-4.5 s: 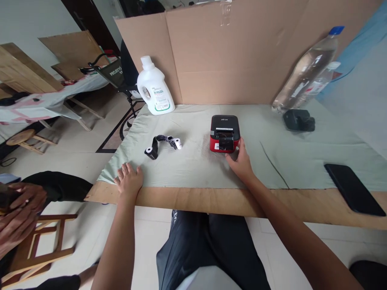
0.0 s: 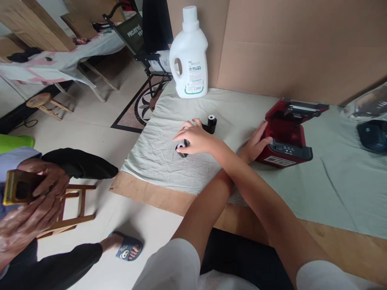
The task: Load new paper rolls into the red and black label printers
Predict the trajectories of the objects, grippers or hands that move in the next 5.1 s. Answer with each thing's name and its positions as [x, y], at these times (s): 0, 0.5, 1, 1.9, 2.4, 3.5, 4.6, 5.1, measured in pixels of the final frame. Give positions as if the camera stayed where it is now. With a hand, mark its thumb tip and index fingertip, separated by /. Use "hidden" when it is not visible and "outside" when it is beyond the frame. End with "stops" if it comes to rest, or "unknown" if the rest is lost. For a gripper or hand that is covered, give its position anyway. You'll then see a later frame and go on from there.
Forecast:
black paper roll with white core: [183, 149] [207, 139] [292, 128] [286, 135] [298, 143] hidden hidden hidden
left hand: [274, 136]/[268, 118] [271, 136]/[269, 119] [260, 124]/[267, 114] [283, 148]/[283, 150] [286, 147]/[288, 152] [269, 131]/[264, 125] [271, 137]/[265, 129] [271, 138]/[266, 129]
right hand: [177, 149]/[174, 144] [207, 144]/[205, 135] [285, 128]/[294, 120] [285, 136]/[272, 127] [331, 107]/[320, 111] [311, 132]/[297, 122] [313, 131]/[294, 124] [308, 134]/[299, 125]

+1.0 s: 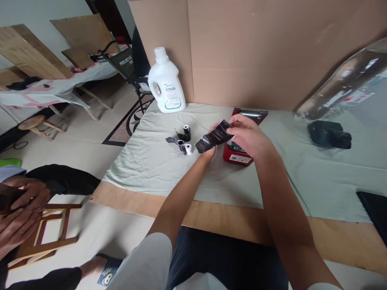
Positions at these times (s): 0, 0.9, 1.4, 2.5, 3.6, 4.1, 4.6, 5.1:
black paper roll with white core: [226, 129] [242, 136] [246, 141] hidden hidden hidden hidden hidden
left hand: [220, 129]/[226, 120] [237, 146]/[240, 148] [237, 145]/[241, 149] [228, 134]/[227, 130] [231, 139]/[228, 133] stops
right hand: [224, 129]/[232, 123] [243, 137]/[234, 131] [269, 112]/[265, 116] [259, 132]/[253, 126] [260, 131]/[251, 127] [258, 134]/[254, 128] [257, 134]/[254, 128] [258, 140]/[254, 123]

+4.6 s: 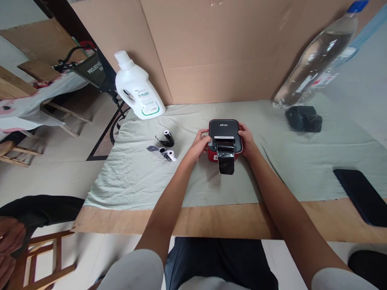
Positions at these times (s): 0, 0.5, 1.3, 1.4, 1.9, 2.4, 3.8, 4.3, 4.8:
red label printer with black lid: [225, 139] [224, 140] [224, 139] [224, 139] [224, 140] [224, 140] [184, 110] [156, 119] [157, 121]
black paper roll with white core: [168, 138] [168, 138] [168, 138] [168, 138] [168, 138] [168, 139] [160, 143] stops
left hand: [212, 141]/[210, 133] [212, 140]/[210, 133] [212, 139]/[209, 133] [213, 138]/[209, 133] [213, 138]/[210, 133] [164, 139]/[170, 130] [172, 108]/[173, 98] [147, 119]/[148, 111] [143, 143]/[142, 138]

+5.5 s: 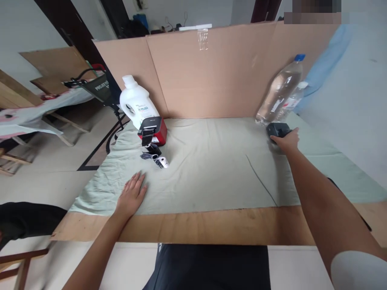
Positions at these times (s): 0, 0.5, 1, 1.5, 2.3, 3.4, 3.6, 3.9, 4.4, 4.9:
small black label printer: [278, 132] [253, 135] [214, 150] [213, 153] [215, 156] stops
left hand: [144, 185]/[144, 175] [145, 185]/[144, 175] [146, 186]/[145, 175] [146, 185]/[145, 175] [199, 155]/[206, 148] [200, 158]/[207, 152] stops
right hand: [271, 138]/[299, 127] [245, 143]/[273, 126] [205, 156]/[229, 141] [205, 158]/[228, 144] [225, 150]/[221, 147] stops

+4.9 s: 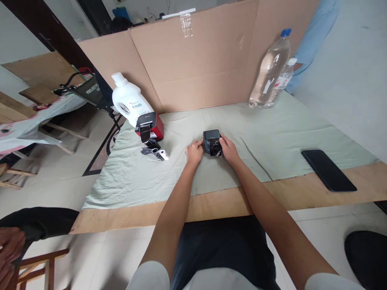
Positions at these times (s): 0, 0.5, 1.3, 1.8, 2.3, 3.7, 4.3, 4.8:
black paper roll with white core: hidden hidden hidden hidden hidden [212, 139] [214, 135] [209, 122]
left hand: [199, 146]/[204, 140] [199, 144]/[201, 135] [204, 148]/[202, 134] [203, 143]/[202, 136] [201, 146]/[201, 133] [213, 137]/[215, 135] [222, 131]/[218, 129] [209, 124]/[209, 115]

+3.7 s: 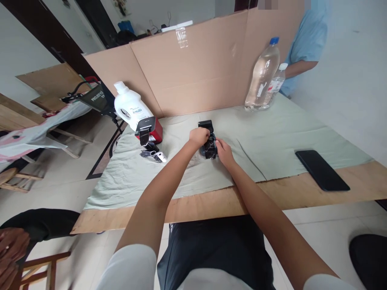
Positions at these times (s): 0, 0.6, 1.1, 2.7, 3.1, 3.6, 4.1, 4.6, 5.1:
black paper roll with white core: [152, 148] [152, 148] [152, 148] [145, 142] [113, 142] [195, 161] [208, 142] [207, 139] [208, 137]
black paper roll with white core: [207, 141] [210, 137] [204, 125] [133, 170] stops
left hand: [209, 139]/[211, 137] [217, 134]/[214, 131] [205, 126]/[205, 118] [150, 145]/[147, 143] [114, 144]/[110, 137] [192, 160]/[189, 163] [216, 165]/[200, 151] [216, 161]/[208, 149] [224, 175]/[224, 163]
right hand: [216, 140]/[212, 139] [216, 140]/[212, 138] [216, 139]/[211, 140] [215, 139]/[212, 138] [214, 140]/[212, 138] [201, 150]/[198, 149] [211, 135]/[208, 132] [208, 134]/[204, 133] [208, 136]/[205, 134]

